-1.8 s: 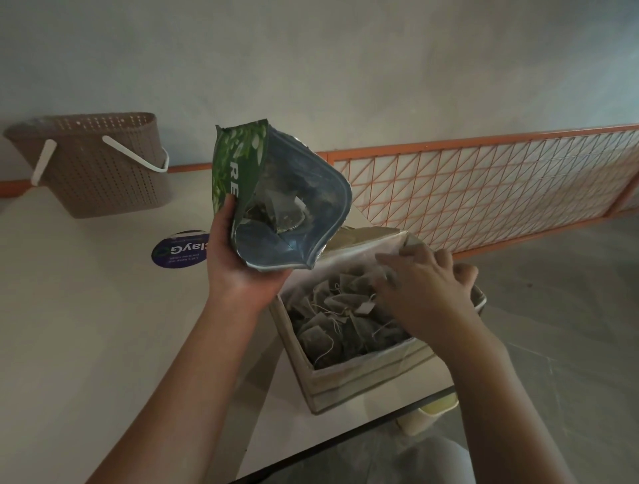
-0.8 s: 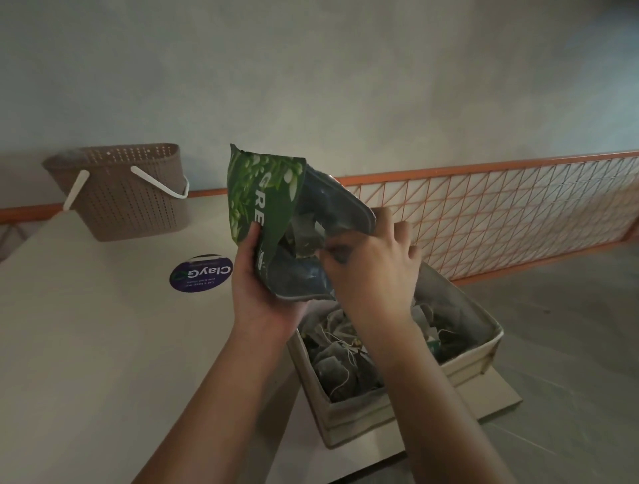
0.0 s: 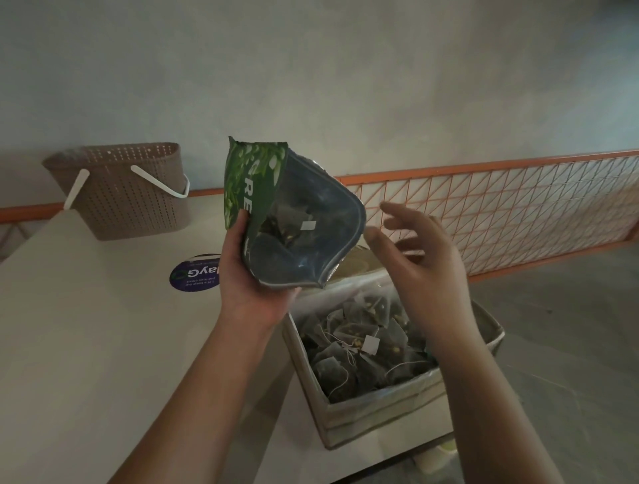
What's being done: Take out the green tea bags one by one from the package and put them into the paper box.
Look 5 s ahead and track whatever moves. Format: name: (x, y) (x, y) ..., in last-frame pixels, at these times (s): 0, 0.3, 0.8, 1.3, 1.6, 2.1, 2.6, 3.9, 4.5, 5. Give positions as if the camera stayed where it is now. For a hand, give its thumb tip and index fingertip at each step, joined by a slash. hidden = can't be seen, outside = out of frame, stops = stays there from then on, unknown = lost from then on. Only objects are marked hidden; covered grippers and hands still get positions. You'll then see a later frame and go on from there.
green tea pouch: (290, 213) (282, 195) (290, 179) (298, 178) (302, 193) (300, 191) (289, 204) (294, 208) (282, 207) (291, 204)
pyramid tea bag: hidden hidden hidden (291, 246) (290, 254) (305, 249) (385, 269) (372, 309) hidden hidden
pyramid tea bag: hidden hidden hidden hidden hidden hidden (289, 255) (374, 229) (318, 327) (317, 325)
left hand: (255, 214)/(288, 205) (253, 192)/(298, 182) (260, 179)/(309, 173) (273, 175)/(313, 174) (266, 186)/(308, 184) (266, 196)/(309, 194) (259, 202)/(294, 198) (266, 210)/(293, 206) (248, 208)/(281, 202) (259, 209)/(290, 203)
right hand: (371, 230)/(382, 202) (348, 186)/(345, 158) (364, 192)/(363, 164) (369, 196)/(369, 169) (346, 215)/(367, 196) (297, 259)/(308, 254) (366, 274)/(383, 273) (384, 236)/(374, 239) (326, 329)/(318, 332) (300, 255)/(318, 216)

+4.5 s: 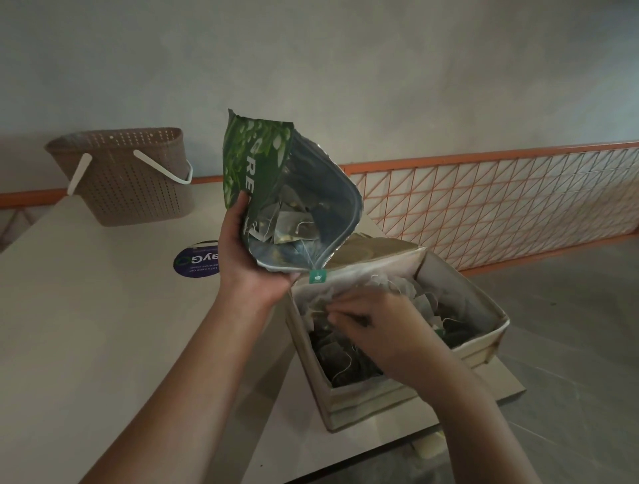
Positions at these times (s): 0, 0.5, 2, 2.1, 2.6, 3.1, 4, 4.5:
green tea pouch: (287, 192) (295, 189) (294, 191) (293, 191) (291, 194) (293, 195) (301, 177) (292, 190)
pyramid tea bag: (295, 227) (301, 227) hidden (358, 300) stops
pyramid tea bag: hidden hidden (294, 224) (293, 223) (316, 262) (392, 332) stops
left hand: (251, 193)/(285, 187) (263, 194)/(294, 188) (266, 192)/(301, 186) (265, 193)/(298, 187) (265, 193)/(295, 189) (265, 197)/(298, 191) (278, 169)/(312, 171) (268, 184)/(312, 188)
right hand: (330, 315)/(321, 318) (305, 240)/(323, 201) (326, 279)/(322, 263) (329, 272)/(326, 258) (387, 215)/(388, 202) (359, 242)/(349, 225) (364, 197)/(358, 191) (326, 236)/(351, 223)

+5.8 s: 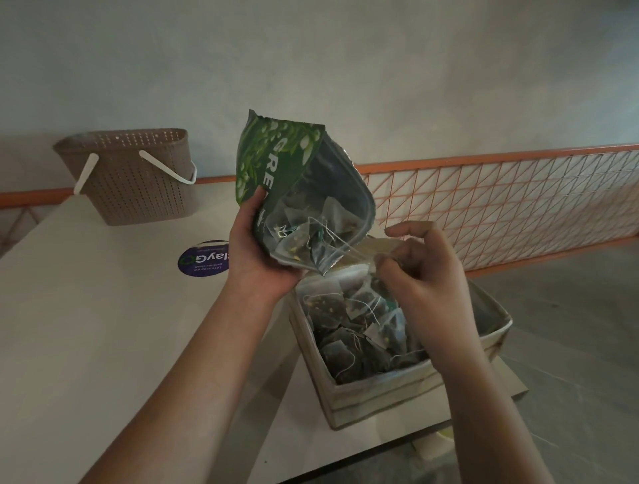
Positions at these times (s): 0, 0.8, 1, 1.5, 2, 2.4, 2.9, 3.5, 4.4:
pyramid tea bag: (318, 239) (322, 240) (323, 237) (330, 218) (343, 223) (350, 225) (403, 220) hidden hidden
pyramid tea bag: hidden hidden hidden hidden hidden hidden (302, 246) (301, 245) (424, 262)
left hand: (270, 189)/(308, 185) (286, 194)/(320, 194) (287, 193)/(320, 193) (283, 196)/(316, 194) (276, 193)/(315, 190) (285, 194)/(320, 194) (278, 190)/(310, 185) (274, 190)/(309, 182) (267, 195)/(303, 185)
right hand: (378, 263)/(386, 235) (322, 237)/(337, 221) (332, 235)/(340, 227) (345, 196)/(341, 193) (394, 228)/(388, 217) (335, 241)/(360, 205) (384, 223)/(397, 225) (343, 266)/(352, 259) (459, 235)/(448, 239)

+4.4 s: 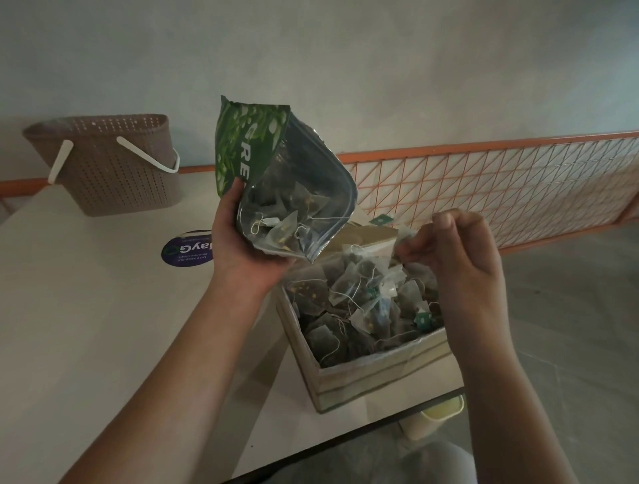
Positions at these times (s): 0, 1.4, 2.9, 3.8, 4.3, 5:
pyramid tea bag: (406, 245) (412, 290) hidden hidden hidden hidden
pyramid tea bag: (308, 205) (376, 275) (383, 319) (383, 319) hidden hidden
pyramid tea bag: (282, 236) (285, 232) (294, 232) (376, 237) (342, 309) (342, 309)
pyramid tea bag: hidden hidden hidden (287, 216) (291, 217) (293, 232)
right hand: (441, 218)/(430, 222) (397, 210)/(380, 231) (357, 233)/(356, 225) (366, 239)/(370, 211) (340, 226)/(342, 216) (279, 232)/(287, 225)

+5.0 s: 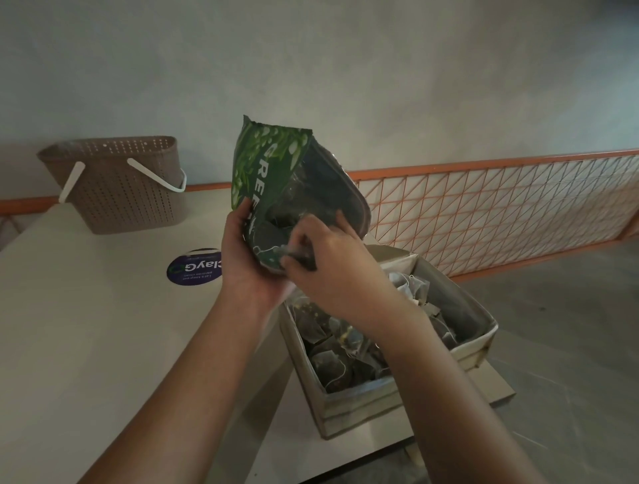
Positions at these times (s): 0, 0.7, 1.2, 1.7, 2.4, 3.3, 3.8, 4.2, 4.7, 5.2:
green tea pouch: (295, 195) (289, 197) (292, 200) (282, 167) (306, 195) (301, 185) (293, 191) (288, 203) (279, 210) (280, 213)
pyramid tea bag: (300, 255) (322, 335) (318, 339) (318, 339) (318, 339) (318, 339) (318, 339) (318, 339) (311, 338) (317, 339)
pyramid tea bag: hidden (281, 222) (281, 223) (288, 196) (307, 220) (295, 233) (332, 252) (369, 294) hidden hidden
left hand: (256, 201)/(291, 195) (257, 196)/(293, 191) (253, 196)/(293, 193) (254, 168)/(300, 171) (278, 186)/(313, 188) (267, 194)/(292, 198) (266, 194)/(296, 194) (255, 204)/(291, 198) (247, 215)/(281, 207) (249, 217)/(279, 207)
right hand: (285, 255)/(293, 248) (329, 320)/(323, 312) (352, 224)/(376, 203) (344, 200)/(347, 169) (364, 212)/(364, 188) (284, 234)/(286, 232) (321, 258)/(318, 223) (361, 290)/(359, 266) (320, 347)/(334, 334) (343, 311)/(332, 299)

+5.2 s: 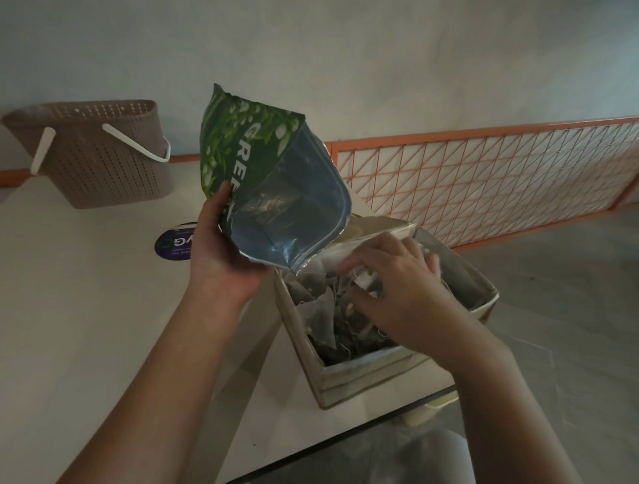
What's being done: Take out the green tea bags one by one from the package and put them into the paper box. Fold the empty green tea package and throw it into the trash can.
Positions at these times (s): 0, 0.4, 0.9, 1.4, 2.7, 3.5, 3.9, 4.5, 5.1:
green tea pouch: (272, 180) (272, 180) (273, 180) (272, 182) (175, 166) (74, 241) (69, 255) (134, 256) (119, 266)
left hand: (237, 185)/(271, 174) (238, 184)/(271, 177) (239, 185)/(271, 175) (242, 185)/(275, 177) (98, 172)/(92, 168) outside/(33, 266) outside/(2, 293) (64, 274)/(69, 290) (56, 295)/(68, 272)
right hand: (340, 282)/(329, 270) (330, 319)/(336, 313) (361, 308)/(350, 297) (358, 309)/(359, 295) (259, 112)/(252, 100) (142, 251)/(151, 250) (178, 262)/(185, 294) (193, 245)/(189, 245) (194, 258)/(183, 245)

